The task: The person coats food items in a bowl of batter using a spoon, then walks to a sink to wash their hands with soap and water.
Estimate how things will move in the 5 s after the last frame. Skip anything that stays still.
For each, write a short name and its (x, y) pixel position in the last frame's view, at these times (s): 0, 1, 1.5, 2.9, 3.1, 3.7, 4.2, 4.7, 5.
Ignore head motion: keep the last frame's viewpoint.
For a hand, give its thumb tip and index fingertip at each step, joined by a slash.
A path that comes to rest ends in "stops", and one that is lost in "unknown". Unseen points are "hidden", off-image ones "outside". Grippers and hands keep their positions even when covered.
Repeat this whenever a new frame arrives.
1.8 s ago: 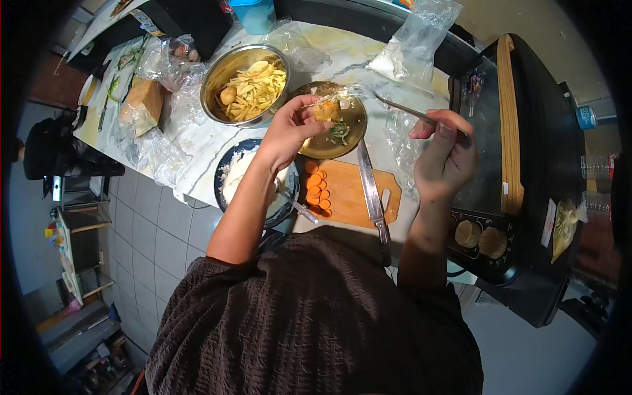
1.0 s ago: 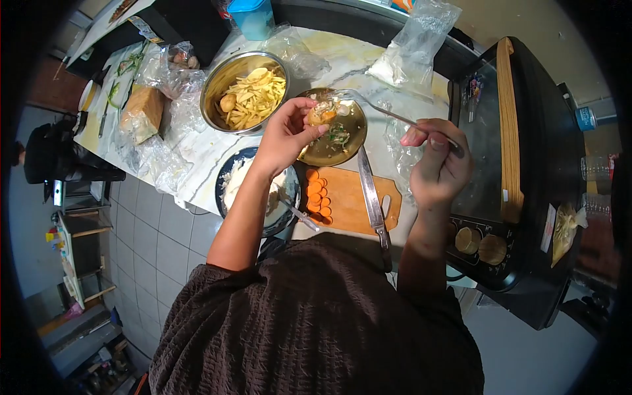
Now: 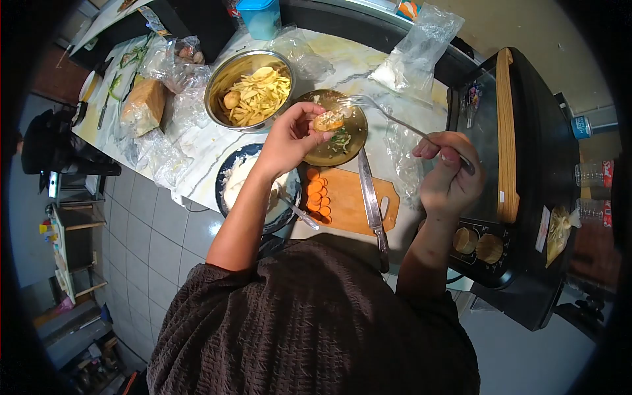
stuffed fried tofu piece: (328, 121) (330, 122) (325, 130) (327, 129) (326, 129) (329, 133) (286, 123) (262, 136) (264, 140)
metal fork: (403, 124) (400, 135) (392, 138) (394, 137) (392, 139) (398, 140) (371, 121) (353, 124) (350, 123)
left hand: (328, 133)/(325, 109) (329, 135)/(325, 110) (324, 141)/(323, 111) (323, 140)/(321, 113) (323, 141)/(321, 112) (326, 144)/(324, 118) (286, 133)/(281, 112) (262, 145)/(255, 126) (266, 150)/(258, 128)
right hand: (436, 142)/(431, 136) (447, 160)/(433, 144) (453, 153)/(437, 143) (455, 165)/(438, 150) (452, 163)/(434, 148) (459, 171)/(440, 151) (394, 109)/(386, 114) (380, 106)/(371, 114) (376, 110)/(365, 116)

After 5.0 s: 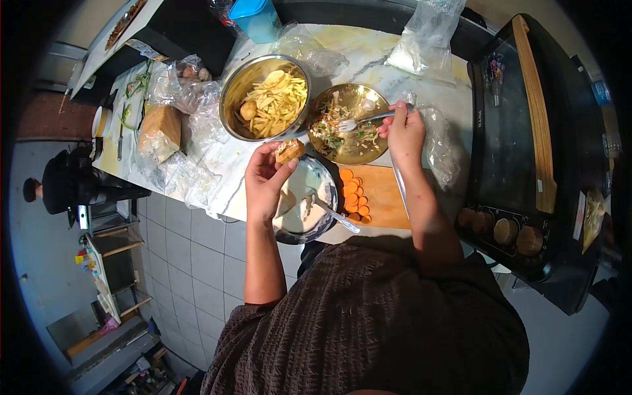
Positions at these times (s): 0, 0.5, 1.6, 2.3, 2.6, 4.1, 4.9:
stuffed fried tofu piece: (289, 151) (292, 154) (304, 151) (339, 120) (338, 122) (343, 120) (353, 134)
metal fork: (375, 118) (390, 105) (378, 100) (409, 105) (413, 121) (419, 122) (419, 145)
left hand: (293, 161)/(281, 141) (295, 166)/(283, 145) (308, 160)/(297, 143) (340, 129)/(331, 108) (339, 131)/(332, 107) (351, 126)/(344, 105) (353, 146)/(347, 119)
right hand: (400, 101)/(390, 108) (416, 92)/(406, 98) (403, 74)/(393, 86) (453, 104)/(436, 104) (456, 134)/(444, 122) (464, 138)/(447, 122) (451, 147)/(448, 140)

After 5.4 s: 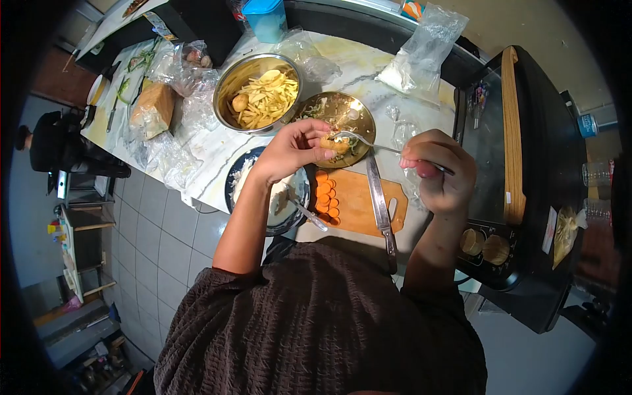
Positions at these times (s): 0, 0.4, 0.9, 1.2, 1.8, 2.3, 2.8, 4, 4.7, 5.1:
metal fork: (388, 149) (403, 137) (400, 144) (399, 151) (398, 144) (396, 147) (394, 156) (397, 156) (392, 163) (391, 163)
right hand: (411, 167)/(406, 152) (445, 151)/(436, 144) (444, 165)/(432, 149) (439, 170)/(428, 155) (442, 168)/(429, 150) (447, 173)/(427, 151) (444, 179)/(427, 161) (450, 187)/(431, 160) (441, 185)/(428, 168) (438, 182)/(425, 168)

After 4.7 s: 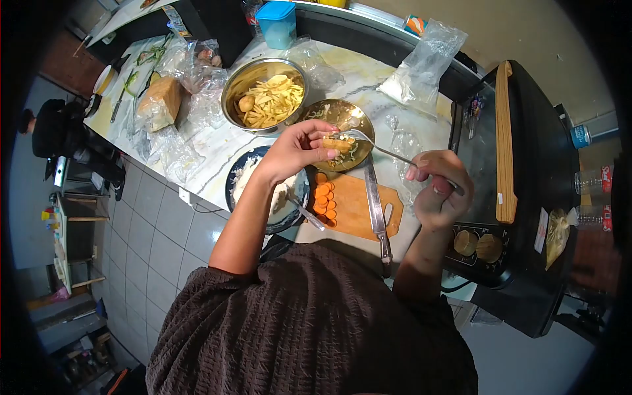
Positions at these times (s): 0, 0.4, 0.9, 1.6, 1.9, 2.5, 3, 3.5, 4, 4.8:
stuffed fried tofu piece: (336, 143) (336, 144) (335, 139) (346, 130) (342, 121) (340, 114) (335, 115) (334, 123) (337, 127) (337, 130)
metal fork: (393, 155) (392, 155) (400, 138) (383, 133) (379, 127) (387, 122) (399, 126) (399, 129) (403, 132) (397, 135)
right hand: (437, 175)/(426, 161) (434, 172)/(423, 162) (458, 170)/(437, 156) (425, 147)/(416, 146) (420, 140)/(412, 139) (431, 139)/(423, 137) (452, 141)/(436, 137) (453, 143)/(441, 140) (454, 155)/(438, 144) (446, 152)/(432, 142)

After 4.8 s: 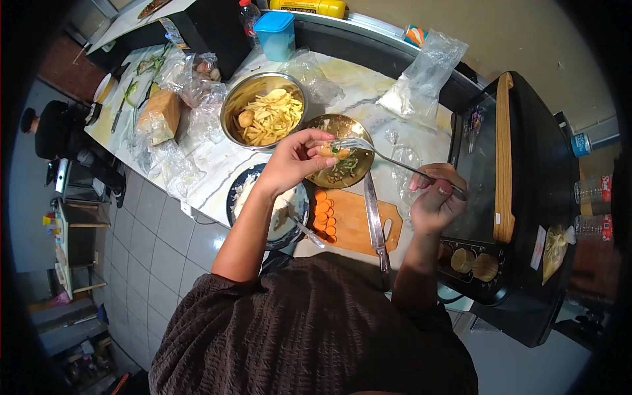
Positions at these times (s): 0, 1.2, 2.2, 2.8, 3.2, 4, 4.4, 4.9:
stuffed fried tofu piece: (336, 151) (338, 155) (335, 156) (334, 155) (332, 154) (280, 155) (278, 158) (310, 156)
metal fork: (395, 162) (397, 164) (398, 165) (400, 172) (401, 168) (363, 141) (359, 141) (392, 136)
right hand: (444, 180)/(431, 168) (446, 188)/(434, 175) (438, 182)/(437, 178) (445, 198)/(435, 181) (443, 186)/(432, 178) (389, 124)/(381, 132) (385, 125)/(375, 134) (427, 123)/(413, 131)

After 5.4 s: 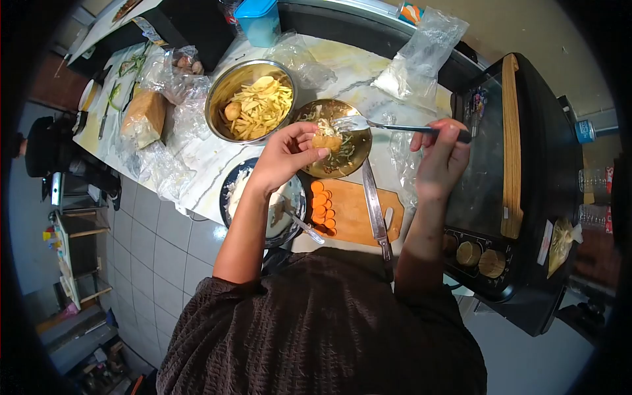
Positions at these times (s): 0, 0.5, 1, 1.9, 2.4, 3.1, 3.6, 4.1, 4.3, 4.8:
stuffed fried tofu piece: (326, 141) (326, 139) (317, 146) (332, 143) (319, 149) (266, 161) (238, 180) (262, 190) (259, 190) (255, 186)
metal fork: (398, 127) (398, 128) (389, 134) (387, 135) (387, 142) (347, 165) (335, 174) (332, 179) stops
metal spoon: (303, 225) (303, 225) (303, 225) (303, 225) (303, 225) (303, 225) (303, 225) (302, 217) (304, 212) (294, 203)
left hand: (323, 150)/(322, 127) (322, 149)/(321, 128) (315, 157)/(313, 135) (327, 153)/(325, 129) (316, 160)/(314, 133) (266, 172)/(265, 152) (235, 187)/(237, 173) (253, 195)/(259, 181) (251, 194)/(257, 181) (244, 190)/(245, 177)
right hand: (451, 121)/(433, 125) (453, 123)/(433, 127) (421, 128)/(410, 132) (449, 140)/(427, 136) (422, 142)/(409, 142) (366, 185)/(373, 185) (344, 207)/(356, 208) (303, 227)/(306, 228) (309, 222)/(309, 219) (301, 207)/(300, 202)

